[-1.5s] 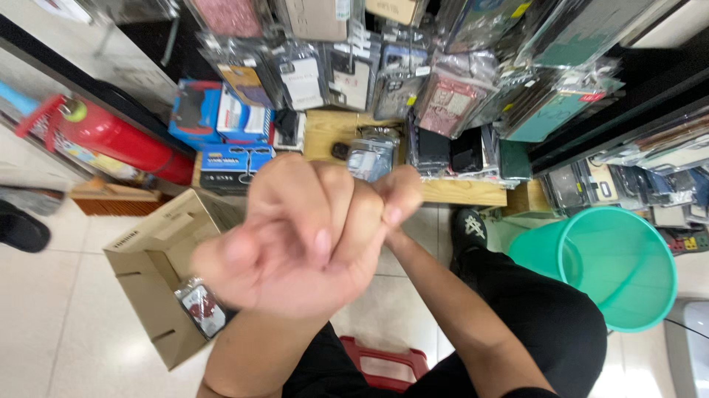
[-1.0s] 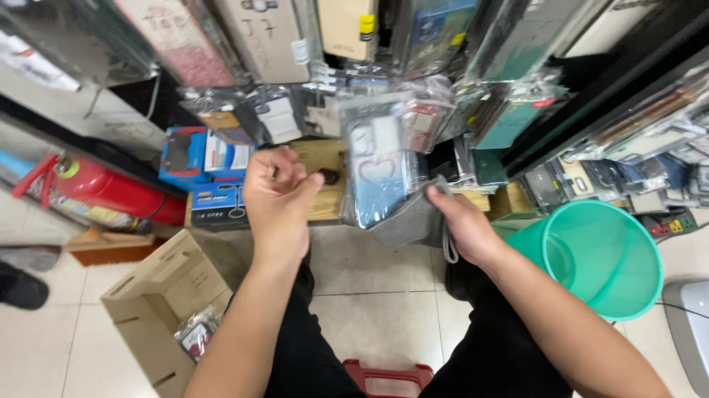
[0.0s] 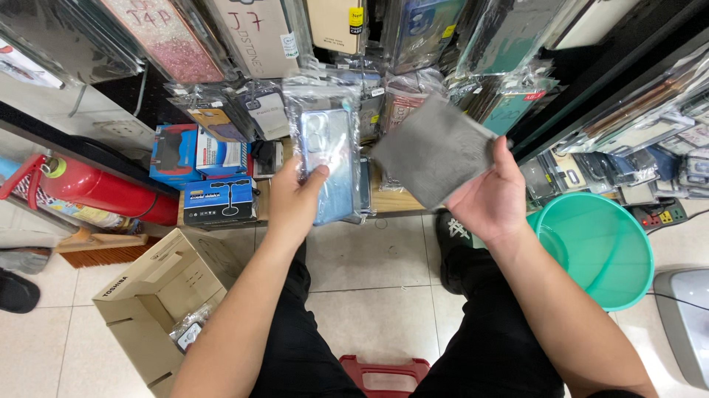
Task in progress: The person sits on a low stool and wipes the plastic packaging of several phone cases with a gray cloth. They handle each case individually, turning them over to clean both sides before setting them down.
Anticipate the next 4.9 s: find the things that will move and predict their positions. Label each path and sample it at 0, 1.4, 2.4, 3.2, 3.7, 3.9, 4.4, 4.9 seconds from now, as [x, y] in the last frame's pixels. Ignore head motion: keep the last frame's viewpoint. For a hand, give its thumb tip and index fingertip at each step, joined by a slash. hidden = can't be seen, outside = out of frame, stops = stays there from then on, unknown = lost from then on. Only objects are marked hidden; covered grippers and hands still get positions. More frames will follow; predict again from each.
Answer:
blue glitter phone case in clear plastic bag: [327, 157] [371, 198] [351, 175] [393, 213] [349, 172] [310, 154] [395, 223] [364, 174]
gray cloth: [432, 151] [378, 178] [388, 178] [388, 180] [361, 238] [347, 247] [399, 171] [375, 223]
left hand: [327, 169]/[320, 170] [357, 191]/[363, 166] [366, 195]/[344, 160] [376, 212]/[389, 184] [311, 175]/[330, 163] [277, 156]/[287, 132] [378, 200]/[396, 177] [335, 180]/[356, 163]
right hand: [503, 135]/[450, 131] [381, 220]/[372, 188] [418, 173]/[415, 161] [368, 224]/[367, 162] [345, 288]/[324, 243] [357, 291]/[329, 256] [392, 228]/[379, 159] [347, 276]/[333, 226]

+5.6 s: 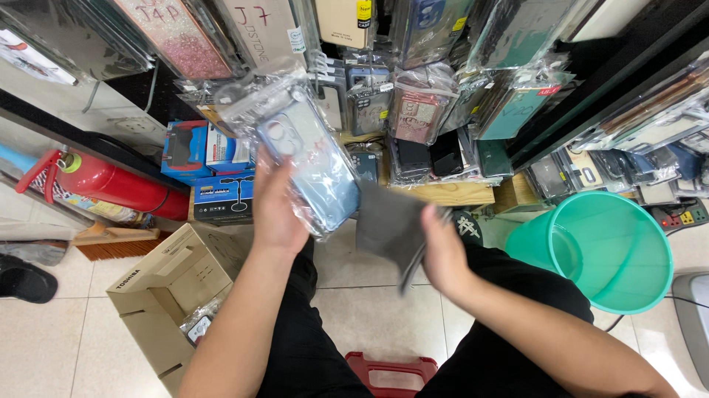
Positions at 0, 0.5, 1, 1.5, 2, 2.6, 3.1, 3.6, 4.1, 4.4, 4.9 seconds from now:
blue glitter phone case in clear plastic bag: [301, 155] [383, 187] [319, 160] [406, 229] [354, 169] [310, 160] [403, 223] [373, 172] [299, 167] [316, 168] [341, 180]
gray cloth: [395, 229] [426, 197] [389, 241] [407, 178] [368, 232] [399, 223] [404, 176] [376, 219] [358, 262] [410, 220] [394, 239]
left hand: [291, 151]/[283, 119] [383, 198]/[381, 165] [307, 163]/[292, 133] [373, 200]/[400, 181] [321, 166]/[343, 156] [287, 154]/[300, 132] [378, 210]/[403, 189] [346, 180]/[370, 174] [262, 150]/[267, 116] [311, 155]/[309, 133] [315, 160]/[319, 146]
right hand: [428, 205]/[424, 206] [410, 160]/[413, 154] [381, 218]/[377, 247] [383, 234]/[372, 170] [353, 288]/[333, 240] [431, 187]/[433, 199] [391, 223]/[378, 160] [359, 278]/[341, 224] [372, 315]/[335, 276] [437, 181]/[409, 185] [380, 212]/[369, 241]

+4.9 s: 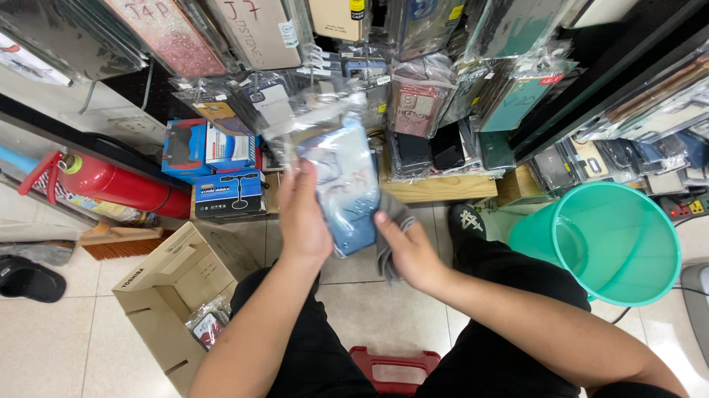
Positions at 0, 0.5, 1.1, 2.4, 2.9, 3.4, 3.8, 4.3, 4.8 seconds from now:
blue glitter phone case in clear plastic bag: [336, 177] [311, 162] [341, 159] [361, 175] [351, 169] [350, 163] [357, 172] [323, 151] [344, 169]
gray cloth: [391, 235] [379, 247] [435, 184] [432, 195] [397, 222] [389, 225] [434, 182] [375, 240] [418, 187]
left hand: [309, 158]/[314, 144] [276, 163]/[297, 140] [351, 185]/[339, 161] [374, 198]/[356, 178] [363, 193]/[354, 177] [366, 187]/[354, 171] [372, 194]/[365, 180] [339, 172]/[323, 153] [336, 179]/[331, 169]
right hand: [376, 208]/[366, 238] [379, 200]/[372, 223] [470, 149]/[433, 143] [449, 153]/[426, 153] [405, 180]/[390, 178] [400, 184]/[383, 187] [455, 140]/[426, 138] [383, 203]/[372, 211] [442, 183]/[442, 184]

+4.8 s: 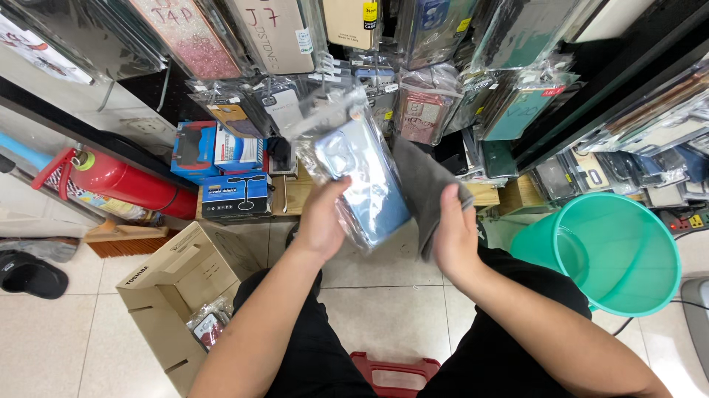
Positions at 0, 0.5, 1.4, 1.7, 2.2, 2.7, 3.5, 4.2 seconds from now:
blue glitter phone case in clear plastic bag: [354, 171] [395, 223] [310, 172] [379, 207] [373, 206] [309, 163] [397, 229] [331, 186]
gray cloth: [427, 190] [408, 185] [385, 240] [391, 201] [378, 211] [364, 256] [411, 200] [374, 271]
left hand: [346, 180]/[341, 171] [371, 184]/[407, 180] [271, 150]/[306, 133] [353, 190]/[380, 177] [345, 179]/[376, 189] [255, 156]/[286, 131] [377, 198]/[416, 186] [301, 157]/[348, 156]
right hand: [450, 186]/[449, 188] [379, 235]/[373, 174] [412, 207]/[401, 217] [375, 261]/[357, 202] [364, 268]/[350, 211] [362, 305]/[338, 263] [385, 231]/[386, 181] [374, 316]/[342, 259]

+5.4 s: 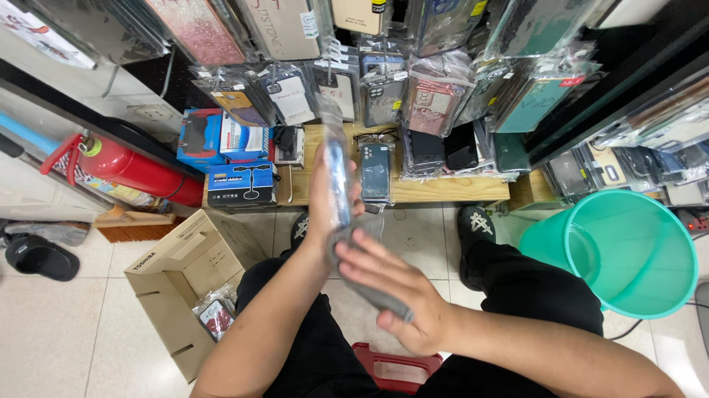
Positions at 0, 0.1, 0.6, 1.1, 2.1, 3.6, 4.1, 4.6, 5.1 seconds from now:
blue glitter phone case in clear plastic bag: [338, 177] [325, 183] [380, 220] [354, 200] [381, 229] [359, 197] [401, 238] [387, 265] [383, 271]
gray cloth: [368, 274] [357, 285] [434, 208] [369, 264] [396, 245] [456, 200] [411, 183] [413, 203] [414, 211]
left hand: [327, 161]/[330, 140] [309, 154]/[340, 154] [372, 175]/[401, 182] [342, 167]/[362, 166] [370, 186]/[392, 166] [330, 150]/[373, 144] [383, 206]/[426, 201] [403, 249]/[417, 206] [402, 242]/[415, 203]
right hand: [382, 321]/[345, 267] [380, 335]/[337, 287] [458, 234]/[415, 171] [377, 327]/[346, 260] [408, 263]/[386, 211] [452, 189]/[458, 164] [400, 221]/[396, 167] [405, 278]/[374, 224] [399, 282]/[367, 227]

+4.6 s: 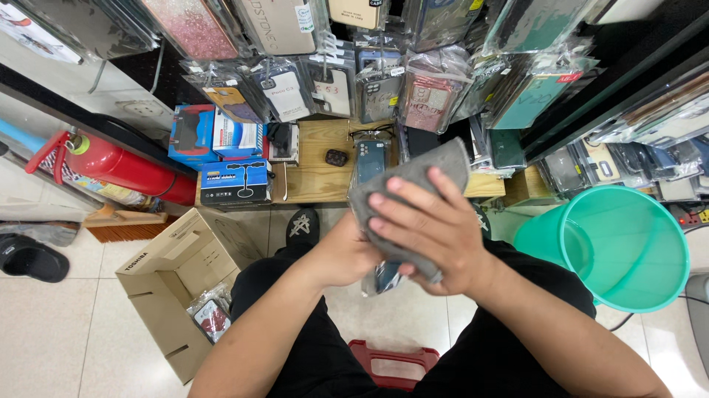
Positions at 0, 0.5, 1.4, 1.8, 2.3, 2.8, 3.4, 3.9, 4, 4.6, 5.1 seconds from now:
blue glitter phone case in clear plastic bag: [384, 265] [380, 272] [395, 239] [392, 223] [392, 239] [395, 240] [388, 218] [383, 277] [383, 282] [386, 221] [388, 229]
gray cloth: [410, 202] [411, 211] [419, 196] [454, 192] [413, 192] [417, 193] [422, 182] [396, 209] [391, 216] [452, 203] [406, 188]
left hand: [400, 248]/[413, 205] [400, 242]/[412, 202] [398, 236]/[411, 213] [393, 209]/[405, 196] [391, 233]/[405, 205] [394, 240]/[406, 211] [397, 219]/[400, 175] [397, 231]/[403, 187] [395, 234]/[403, 189] [381, 226]/[382, 166] [399, 230]/[406, 173]
right hand: [403, 278]/[370, 225] [397, 283]/[364, 228] [415, 249]/[391, 197] [435, 239]/[404, 181] [404, 234]/[382, 192] [409, 247]/[384, 205] [438, 243]/[399, 185] [390, 286]/[359, 224] [389, 287]/[355, 231] [467, 174]/[427, 169] [400, 212]/[405, 168]

